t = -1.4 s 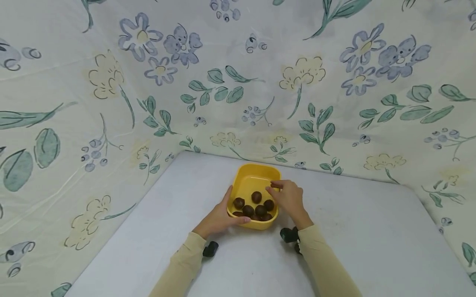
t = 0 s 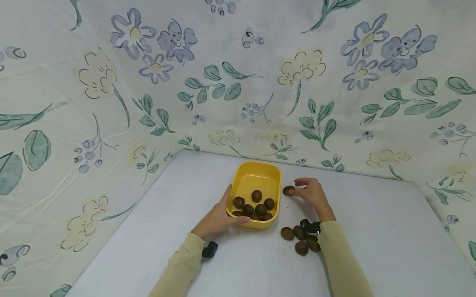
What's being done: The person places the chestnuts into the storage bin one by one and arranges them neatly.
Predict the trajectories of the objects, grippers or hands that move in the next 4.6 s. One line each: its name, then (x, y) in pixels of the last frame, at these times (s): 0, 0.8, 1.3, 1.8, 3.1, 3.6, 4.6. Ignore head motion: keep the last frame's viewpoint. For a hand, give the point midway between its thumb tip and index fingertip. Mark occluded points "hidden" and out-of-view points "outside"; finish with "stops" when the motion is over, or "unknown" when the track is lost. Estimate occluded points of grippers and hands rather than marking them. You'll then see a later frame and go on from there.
brown chestnut: (289, 191) (288, 192) (287, 188) (287, 181) (266, 186) (260, 193) (260, 198)
right hand: (279, 185) (277, 191) (275, 188) (275, 181) (256, 186) (250, 193) (249, 197)

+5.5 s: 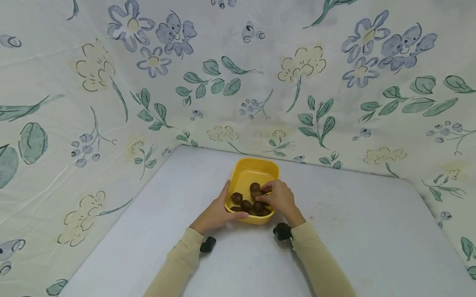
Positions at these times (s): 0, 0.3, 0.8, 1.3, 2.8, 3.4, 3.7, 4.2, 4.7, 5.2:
brown chestnut: hidden hidden hidden hidden (311, 236) (311, 236) (314, 230) (313, 213) (299, 199) (287, 189)
right hand: (247, 193) (246, 194) (246, 194) (248, 189) (297, 230) (298, 237) (301, 231) (301, 214) (289, 199) (276, 189)

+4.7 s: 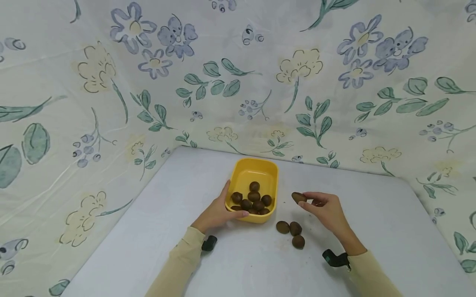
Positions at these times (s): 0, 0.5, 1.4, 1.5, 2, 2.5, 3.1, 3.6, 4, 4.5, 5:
brown chestnut: (298, 197) (286, 188) (271, 184) (270, 184) (263, 190) stops
right hand: (288, 198) (276, 188) (261, 184) (259, 185) (252, 190) (250, 191) (251, 191) (251, 191) (256, 186) (281, 194) (291, 214)

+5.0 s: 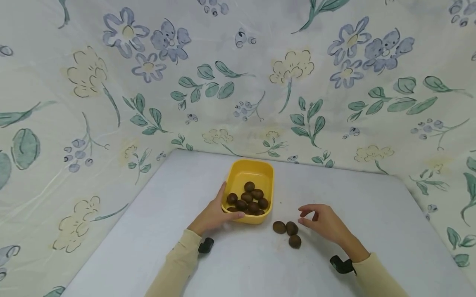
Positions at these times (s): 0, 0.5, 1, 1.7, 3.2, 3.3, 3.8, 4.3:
brown chestnut: (295, 241) (295, 241) (295, 241) (296, 241) (281, 189) (278, 187) (269, 188) (264, 191)
right hand: (286, 216) (286, 230) (282, 238) (281, 241) (268, 188) (265, 187) (256, 187) (251, 191)

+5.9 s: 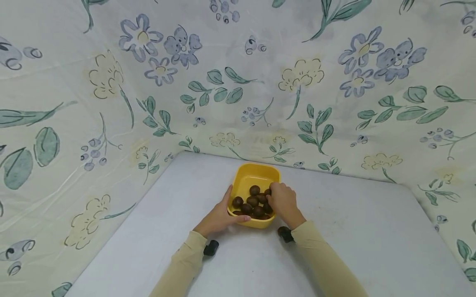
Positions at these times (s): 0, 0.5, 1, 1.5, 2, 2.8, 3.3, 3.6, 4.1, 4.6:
right hand: (257, 194) (257, 194) (255, 196) (254, 197) (253, 195) (277, 192) (277, 213) (278, 223) (282, 233) (284, 229)

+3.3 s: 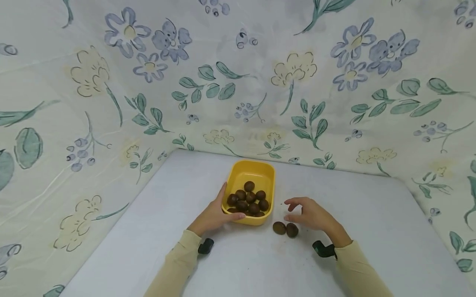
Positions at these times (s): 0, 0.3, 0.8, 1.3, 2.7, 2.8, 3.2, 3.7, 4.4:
brown chestnut: (292, 230) (292, 230) (292, 229) (292, 225) (293, 199) (293, 197) (292, 190) (286, 183) (276, 180)
right hand: (272, 210) (273, 220) (277, 230) (278, 226) (279, 199) (279, 198) (279, 191) (274, 183) (263, 181)

